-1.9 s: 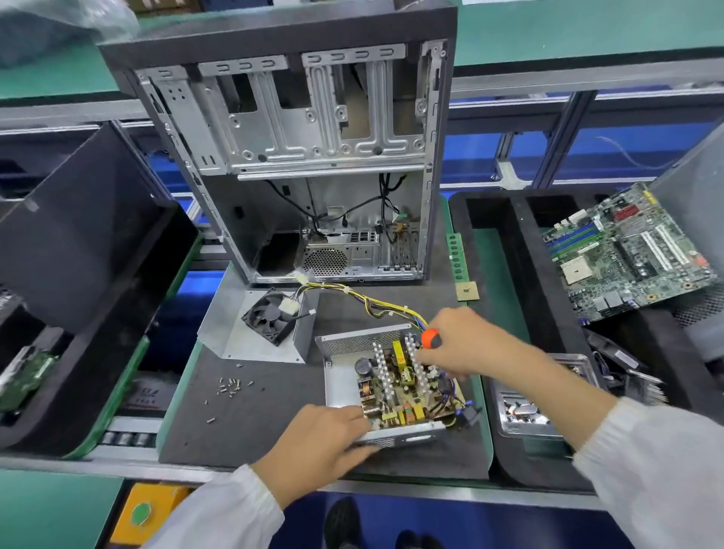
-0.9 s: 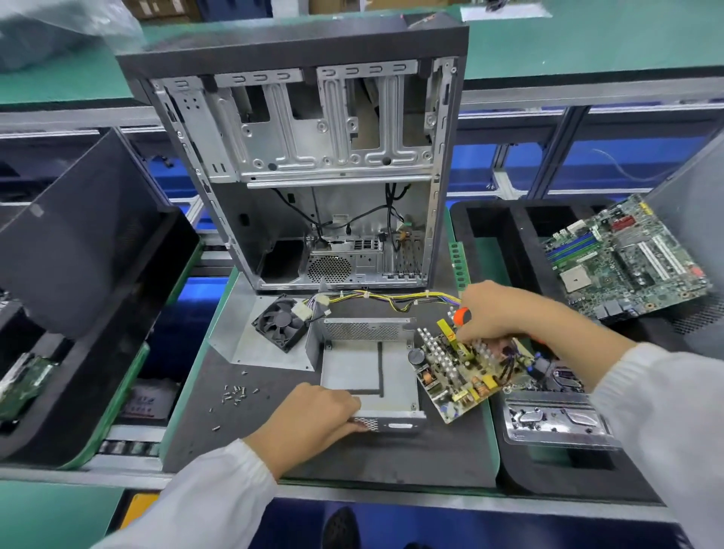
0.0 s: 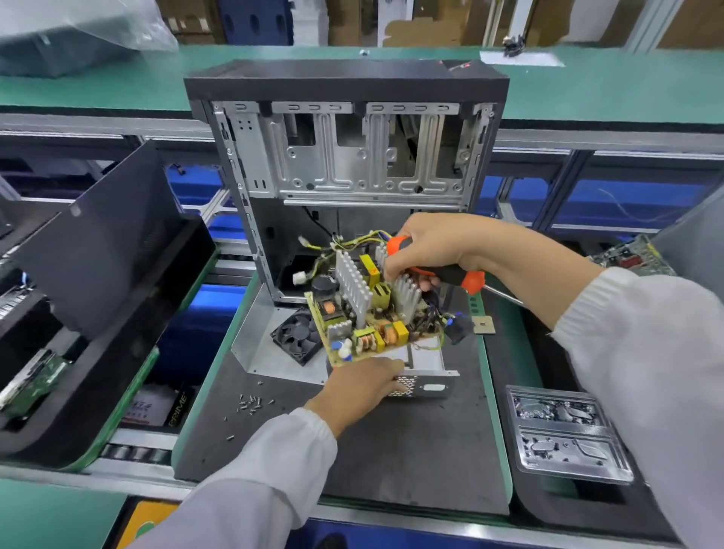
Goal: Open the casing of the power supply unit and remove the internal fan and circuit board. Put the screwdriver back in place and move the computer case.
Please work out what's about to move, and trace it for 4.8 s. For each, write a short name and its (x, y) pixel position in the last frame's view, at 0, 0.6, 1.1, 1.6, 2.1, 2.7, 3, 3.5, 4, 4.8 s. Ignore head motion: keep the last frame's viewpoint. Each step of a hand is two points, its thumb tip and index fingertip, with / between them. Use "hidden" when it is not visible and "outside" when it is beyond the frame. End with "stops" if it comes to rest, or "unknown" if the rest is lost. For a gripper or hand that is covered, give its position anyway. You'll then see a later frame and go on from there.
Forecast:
yellow power supply circuit board with wires: (371, 311) (336, 293) (341, 290) (354, 305) (369, 349) (405, 434) (402, 445) (413, 459) (407, 444) (405, 421)
orange and black screwdriver: (443, 269) (413, 254) (416, 250) (433, 261) (441, 293) (453, 419) (438, 429) (429, 415) (429, 408) (463, 337)
left hand: (403, 389)/(388, 377) (410, 389)/(393, 383) (389, 384)/(398, 350) (354, 342)/(362, 344) (289, 231)/(333, 250) (385, 275)/(395, 289) (448, 304)/(451, 309) (515, 318)/(515, 308) (481, 317)/(483, 311) (437, 285)/(467, 307)
right hand: (388, 278)/(406, 273) (356, 259)/(373, 255) (360, 256)/(381, 251) (369, 267)/(388, 260) (382, 304)/(398, 295) (423, 412)/(443, 415) (415, 425)/(434, 435) (415, 422)/(436, 431) (418, 417)/(438, 423) (434, 314)/(439, 314)

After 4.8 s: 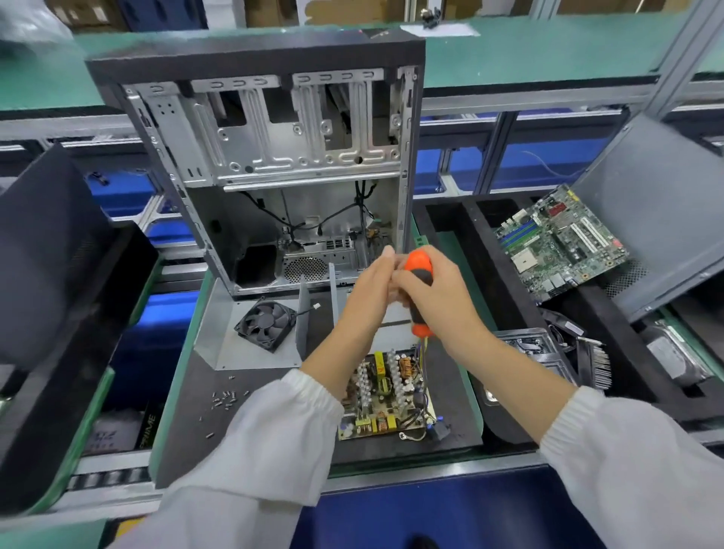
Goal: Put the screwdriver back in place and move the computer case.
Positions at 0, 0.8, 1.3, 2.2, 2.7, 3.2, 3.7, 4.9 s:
orange and black screwdriver: (420, 289) (72, 407) outside outside outside (133, 420) (561, 358) outside
left hand: (391, 246)/(420, 263) (51, 378)/(105, 396) outside outside outside (116, 403)/(169, 406) (594, 329)/(594, 342) outside
right hand: (391, 272)/(395, 271) (44, 431)/(14, 399) (98, 523)/(90, 511) outside outside (100, 438)/(101, 393) (530, 355)/(527, 318) outside

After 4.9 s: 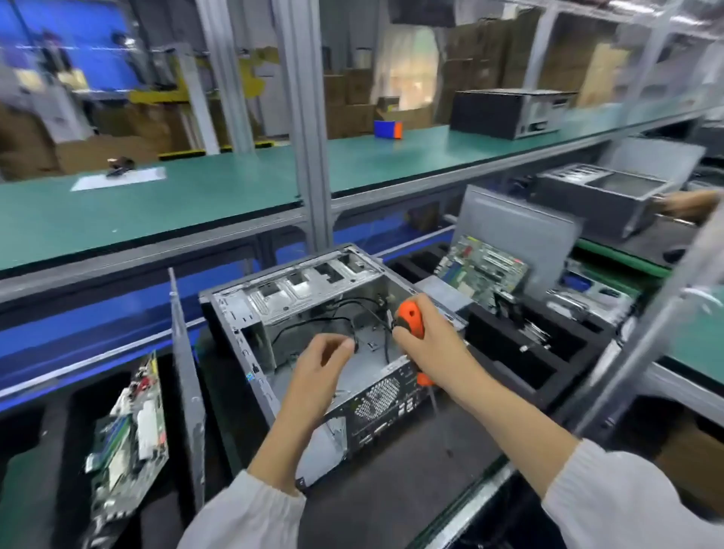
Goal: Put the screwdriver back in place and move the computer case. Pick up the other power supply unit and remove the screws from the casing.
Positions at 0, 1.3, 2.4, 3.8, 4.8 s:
orange and black screwdriver: (413, 331) (376, 253) (400, 214) (391, 227) (380, 243)
black open-sided computer case: (328, 351) (342, 341) (320, 237) (310, 245) (302, 249)
left hand: (352, 339)/(357, 344) (238, 311)/(220, 331) (246, 222)/(210, 231) (222, 277)/(201, 270) (282, 300)/(271, 319)
right hand: (394, 329)/(402, 323) (367, 266)/(384, 262) (385, 207)/(388, 214) (377, 220)/(385, 219) (368, 246)/(375, 235)

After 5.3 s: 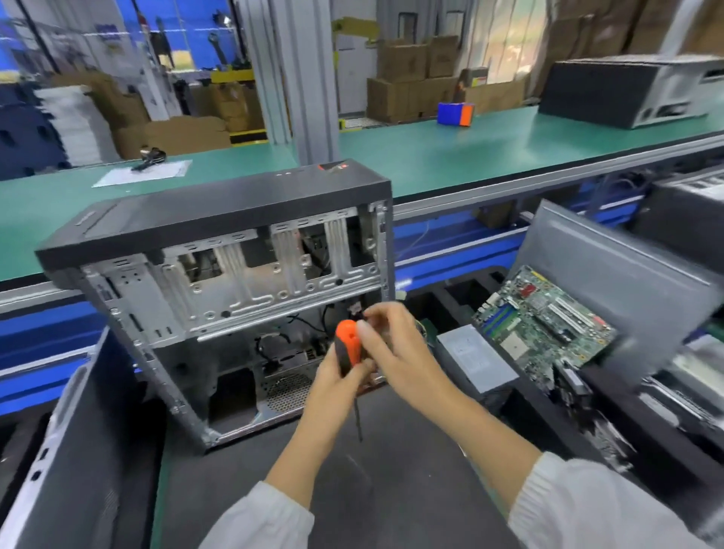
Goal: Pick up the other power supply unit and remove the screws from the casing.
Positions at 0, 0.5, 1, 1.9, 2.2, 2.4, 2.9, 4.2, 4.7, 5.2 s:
orange and black screwdriver: (348, 349) (309, 360) (283, 402) (181, 506) (152, 517) (123, 508) (205, 483) (247, 451) (240, 454) (228, 449)
closed grey power supply unit: (475, 362) (464, 351) (478, 362) (346, 487) (363, 535) outside stops
left hand: (373, 358)/(375, 341) (338, 351)/(332, 366) (315, 386)/(312, 406) (229, 476)/(212, 532) (205, 484)/(188, 537) (172, 478)/(162, 512) (228, 507)/(246, 441) (276, 543)/(272, 513) (274, 536)/(274, 516) (264, 510)/(266, 486)
right hand: (357, 328)/(364, 318) (451, 375)/(491, 343) (458, 359)/(498, 336) outside/(372, 466) outside/(308, 480) outside/(273, 515) (211, 536)/(197, 480) (230, 455)/(230, 417) (226, 458)/(226, 425) (196, 484)/(213, 445)

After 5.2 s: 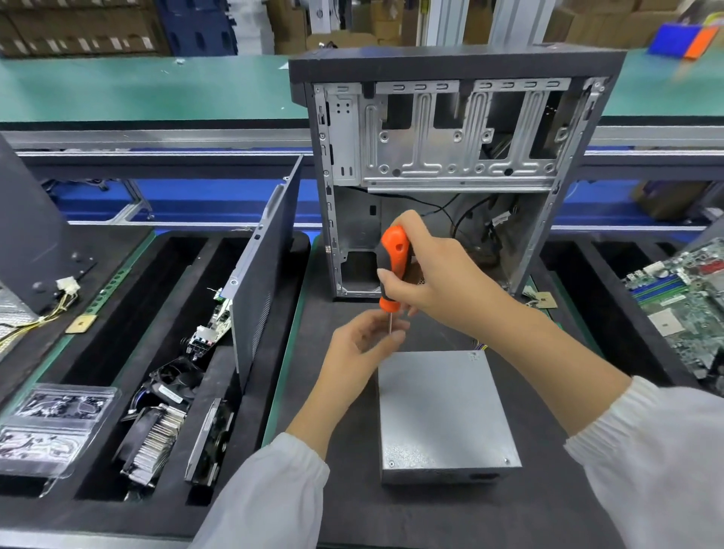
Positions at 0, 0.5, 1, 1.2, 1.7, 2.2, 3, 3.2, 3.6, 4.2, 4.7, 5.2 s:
orange and black screwdriver: (393, 266) (398, 274) (398, 271) (401, 274) (405, 282) (400, 281) (410, 280) (401, 281) (406, 281) (404, 279) (377, 275) (364, 287)
left hand: (399, 332)/(404, 316) (395, 318)/(405, 309) (394, 318)/(406, 315) (394, 313)/(410, 313) (404, 315)/(414, 313) (403, 314)/(413, 315) (410, 313)/(419, 316) (406, 311)/(414, 316) (408, 312)/(416, 317) (409, 309)/(418, 315) (404, 311)/(410, 319) (410, 307)/(420, 315)
right hand: (375, 271)/(394, 248) (368, 249)/(415, 250) (368, 246)/(423, 241) (409, 279)/(378, 265) (376, 286)/(370, 248) (359, 282)/(393, 235) (357, 272)/(405, 238) (387, 264)/(403, 251) (386, 259)/(405, 247) (375, 285)/(364, 239) (366, 285)/(382, 237) (371, 288)/(369, 263)

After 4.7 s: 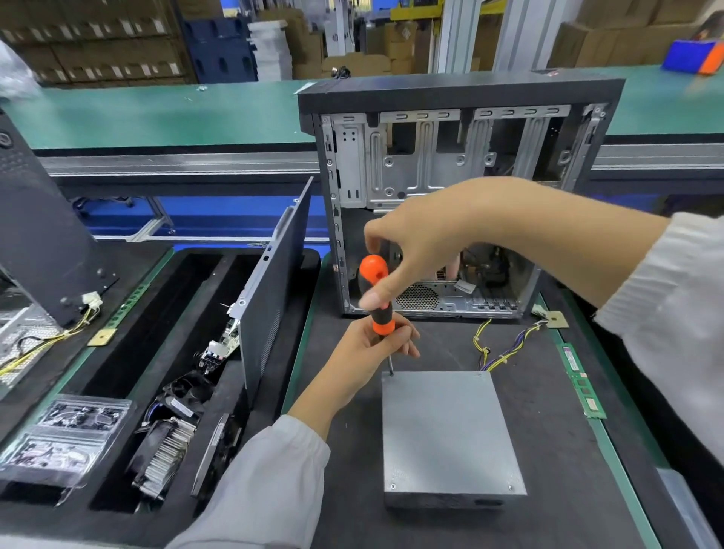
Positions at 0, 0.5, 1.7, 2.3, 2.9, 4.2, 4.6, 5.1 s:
orange and black screwdriver: (379, 297) (366, 308) (495, 262) (530, 290) (513, 296) (512, 291) (514, 292) (502, 301)
left hand: (407, 332)/(412, 340) (413, 327)/(423, 336) (421, 354)/(426, 353) (437, 347)/(459, 360) (450, 353)/(471, 355) (485, 353)/(496, 350) (487, 351)/(501, 351) (485, 355)/(495, 349)
right hand: (365, 309)/(383, 260) (370, 311)/(370, 286) (482, 244)/(510, 249) (513, 274)/(548, 272) (482, 270)/(542, 271) (494, 285)/(518, 275) (497, 283)/(520, 274) (509, 305)/(492, 295)

